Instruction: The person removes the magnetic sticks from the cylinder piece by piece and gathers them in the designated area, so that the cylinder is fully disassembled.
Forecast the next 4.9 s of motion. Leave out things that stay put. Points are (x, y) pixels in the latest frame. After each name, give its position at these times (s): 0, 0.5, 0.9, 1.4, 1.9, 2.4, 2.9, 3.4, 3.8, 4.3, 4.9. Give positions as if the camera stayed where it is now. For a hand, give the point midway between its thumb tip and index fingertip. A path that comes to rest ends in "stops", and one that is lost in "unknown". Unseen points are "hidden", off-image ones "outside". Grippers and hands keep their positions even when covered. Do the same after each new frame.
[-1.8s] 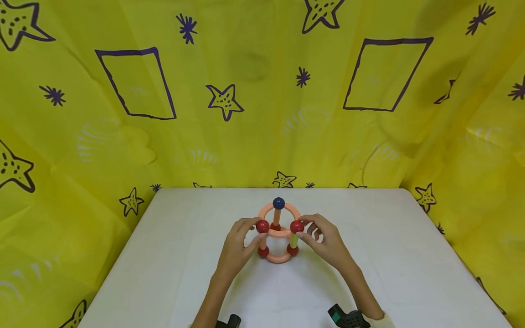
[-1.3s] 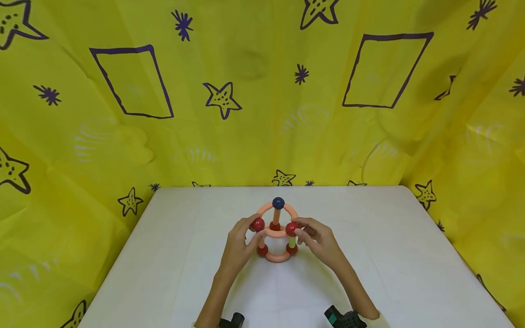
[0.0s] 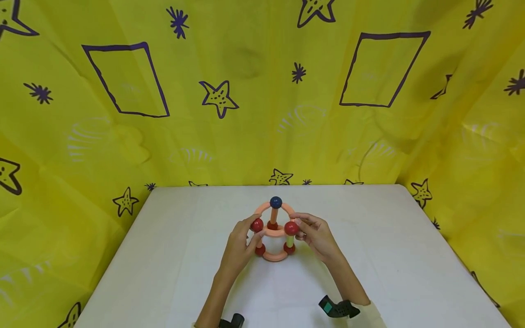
left hand: (268, 224) (267, 224) (267, 224) (267, 224) (267, 224) (266, 224) (265, 223) (269, 241) (284, 239) stops
right hand: (297, 219) (297, 220) (298, 215) (299, 219) (297, 226) (296, 239) (292, 232) stops

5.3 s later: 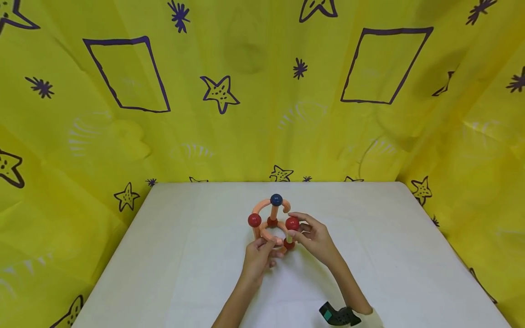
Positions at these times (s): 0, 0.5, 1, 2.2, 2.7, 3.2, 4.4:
curved peach magnetic stick: (270, 238) (275, 248) (251, 255) (218, 233) stops
left hand: (282, 239) (285, 255) (257, 260) (221, 237) (220, 235) (221, 234) (264, 222)

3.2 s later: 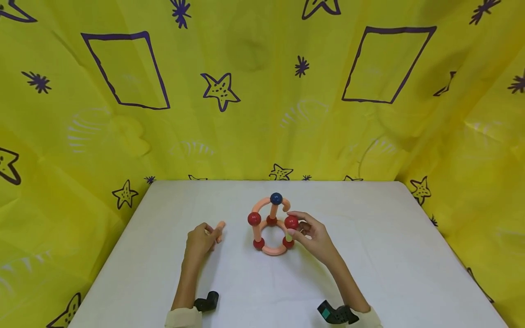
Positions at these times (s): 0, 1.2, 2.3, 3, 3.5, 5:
red magnetic ball: (291, 222) (292, 222) (299, 220) (307, 216) (318, 212) (352, 212)
left hand: (221, 232) (264, 221) stops
right hand: (293, 224) (293, 224) (300, 221) (310, 214) (322, 210) (358, 212)

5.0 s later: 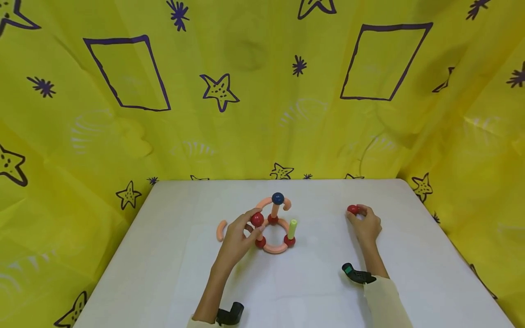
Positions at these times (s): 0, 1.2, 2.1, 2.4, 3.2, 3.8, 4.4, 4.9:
curved peach magnetic stick: (263, 202) (263, 202) (263, 202) (263, 202) (267, 206) (276, 221) (274, 220) (271, 218)
right hand: (359, 210) (337, 206) (295, 242) (292, 243) (298, 229) (296, 227) (293, 224) (292, 221)

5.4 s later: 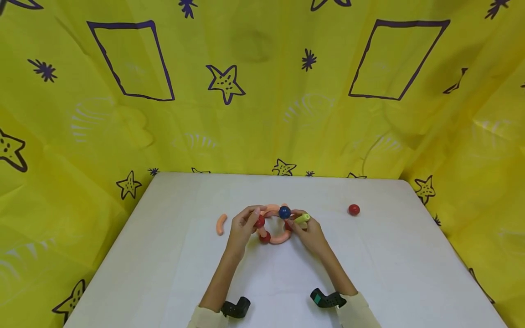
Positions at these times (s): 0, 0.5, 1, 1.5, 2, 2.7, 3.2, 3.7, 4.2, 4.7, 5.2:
curved peach magnetic stick: (270, 209) (264, 203) (262, 201) (267, 205) (269, 209) stops
left hand: (266, 210) (261, 208) (261, 208) (266, 212) (271, 215) (275, 214) stops
right hand: (294, 218) (292, 224) (292, 224) (298, 227) (301, 224) (299, 219) (299, 224) (301, 219) (275, 226) (279, 223) (281, 223)

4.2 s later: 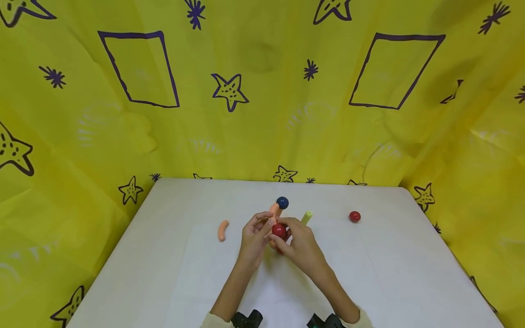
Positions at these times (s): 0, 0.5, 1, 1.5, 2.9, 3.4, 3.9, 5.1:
curved peach magnetic stick: (273, 211) (275, 211) (274, 211) (272, 212) (273, 216) (272, 219) (266, 221) (211, 228)
left hand: (277, 218) (279, 218) (277, 219) (275, 218) (274, 221) (275, 220) (272, 223) (212, 233)
right hand: (278, 231) (281, 229) (283, 228) (288, 225) (285, 203) stops

